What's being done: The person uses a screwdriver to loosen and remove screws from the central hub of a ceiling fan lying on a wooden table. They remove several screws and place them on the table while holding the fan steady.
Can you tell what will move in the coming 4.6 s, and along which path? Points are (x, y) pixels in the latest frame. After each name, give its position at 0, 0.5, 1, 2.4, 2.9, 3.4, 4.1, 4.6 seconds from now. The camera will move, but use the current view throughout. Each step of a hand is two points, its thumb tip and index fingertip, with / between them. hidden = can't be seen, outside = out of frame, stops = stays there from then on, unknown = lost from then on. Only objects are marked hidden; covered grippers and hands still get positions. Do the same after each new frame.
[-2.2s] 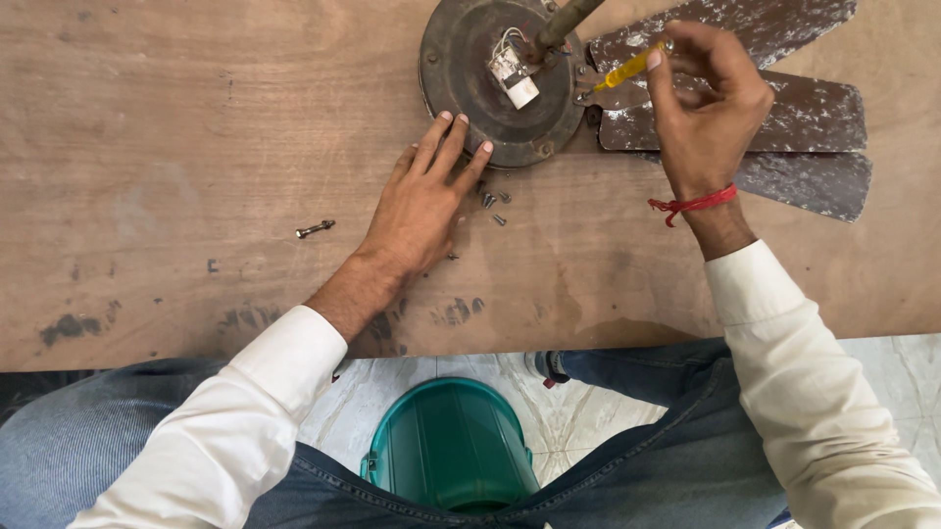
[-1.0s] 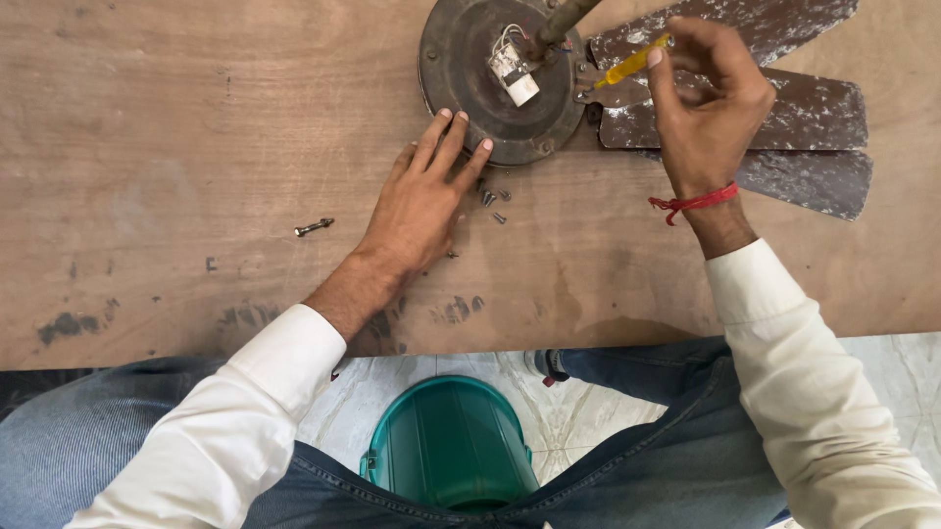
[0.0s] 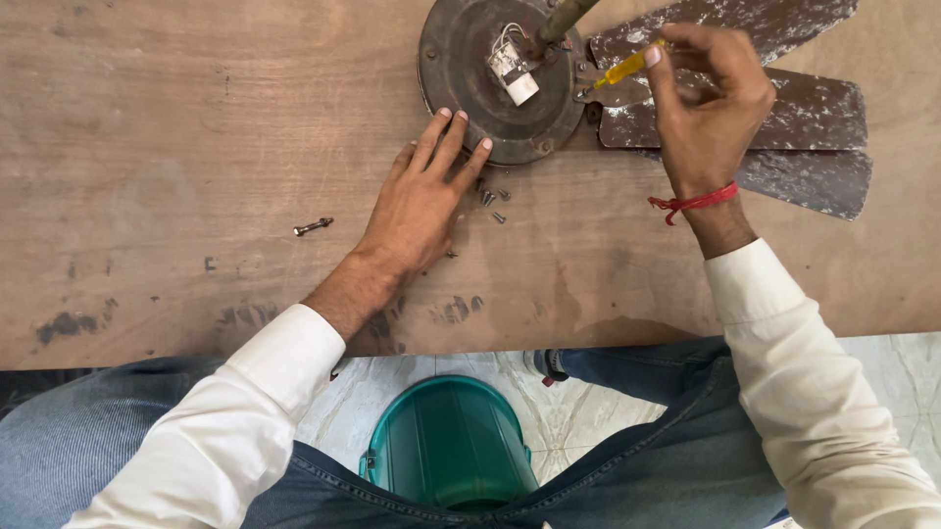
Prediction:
yellow screwdriver: (626, 66) (629, 66) (628, 67) (629, 68) (627, 67) (631, 68) (626, 107) (627, 111)
right hand: (658, 50)/(664, 27) (658, 50)/(666, 22) (661, 51)/(672, 29) (662, 52)/(670, 27) (659, 54)/(665, 32) (661, 56)/(675, 24) (592, 103)/(598, 91) (595, 98)/(598, 83)

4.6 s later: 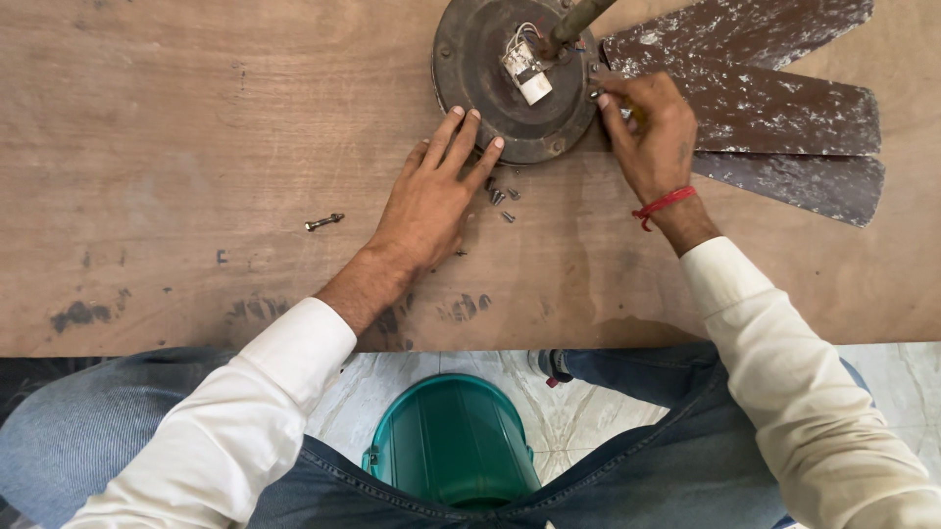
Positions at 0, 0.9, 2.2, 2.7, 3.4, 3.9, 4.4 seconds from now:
yellow screwdriver: (635, 113) (548, 201) (641, 82) (635, 82) (631, 81) stops
small metal screw: (595, 94) (524, 213) (513, 205) stops
left hand: (449, 221)/(499, 141) (467, 221)/(500, 142) (450, 205)/(491, 138) (443, 201)/(495, 137) (451, 205)/(494, 139) stops
right hand: (603, 100)/(607, 85) (524, 221)/(525, 203) (651, 69)/(662, 63) (644, 75)/(651, 56) (635, 76)/(656, 28) (641, 80)/(651, 39) (642, 78)/(652, 35)

